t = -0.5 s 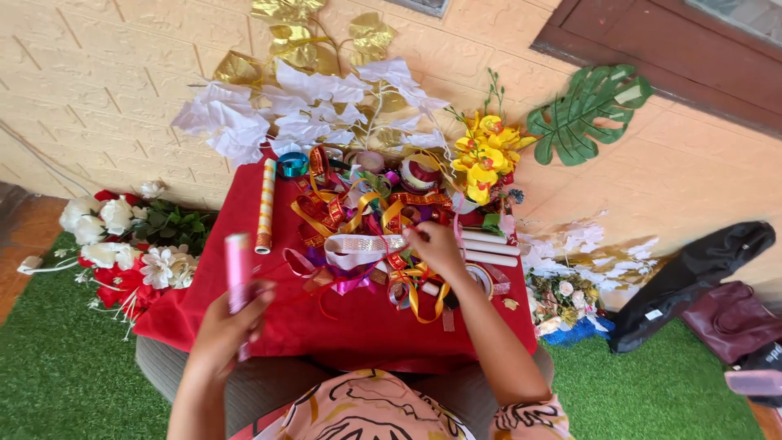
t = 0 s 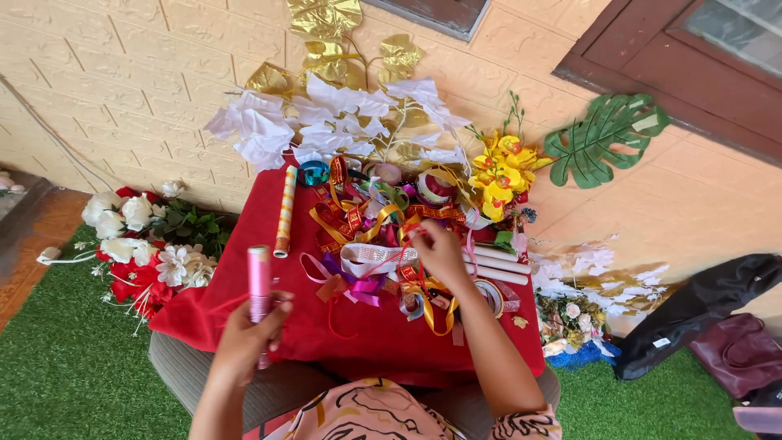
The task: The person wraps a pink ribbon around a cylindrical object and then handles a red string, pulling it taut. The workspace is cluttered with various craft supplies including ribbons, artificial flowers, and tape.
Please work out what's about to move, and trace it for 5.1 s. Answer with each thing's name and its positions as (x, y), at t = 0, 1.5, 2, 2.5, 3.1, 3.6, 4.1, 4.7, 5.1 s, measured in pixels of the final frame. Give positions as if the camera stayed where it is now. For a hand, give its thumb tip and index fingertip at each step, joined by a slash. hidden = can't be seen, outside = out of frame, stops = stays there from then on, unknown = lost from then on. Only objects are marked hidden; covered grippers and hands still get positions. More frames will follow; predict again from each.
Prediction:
pink ribbon-wrapped tube: (260, 303) (340, 309) (433, 241) (391, 181) (453, 197) (430, 190) (499, 117) (430, 221) (402, 231)
red string: (373, 266) hidden (707, 424) (686, 340) (421, 250) (449, 234) (497, 225) (463, 235) (461, 236)
left hand: (286, 309)/(290, 301) (364, 313)/(366, 311) (429, 256)/(421, 252) (394, 203)/(386, 194) (443, 224)/(438, 212) (422, 218)/(412, 206) (483, 156)/(476, 137) (418, 236)/(410, 225) (390, 248)/(375, 230)

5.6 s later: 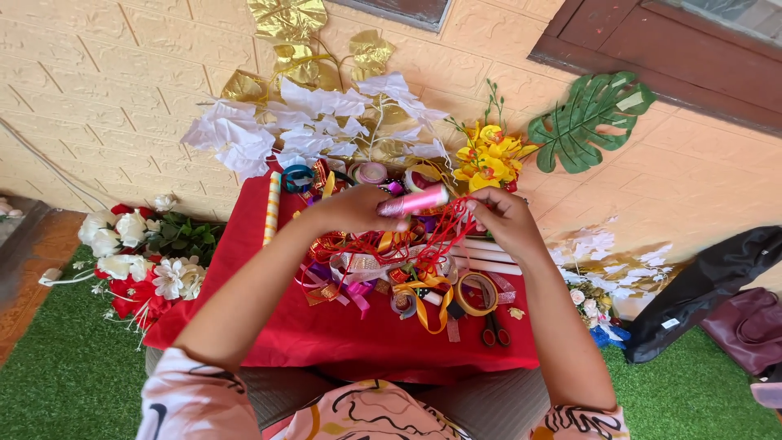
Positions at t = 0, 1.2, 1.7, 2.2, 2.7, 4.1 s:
pink ribbon-wrapped tube: (411, 203) (385, 189) (346, 183) (177, 149) (62, 192) (449, 233)
red string: (442, 235) (441, 221) (443, 211) (434, 219) (407, 188) (485, 257)
left hand: (407, 225)/(386, 227) (396, 217)/(394, 216) (364, 206)/(357, 211) (217, 151)/(213, 157) (57, 144)/(65, 159) (459, 259)/(460, 244)
right hand: (469, 205)/(466, 205) (468, 223)/(463, 218) (513, 210)/(509, 204) (608, 194)/(604, 189) (642, 199)/(637, 193) (502, 271)/(479, 224)

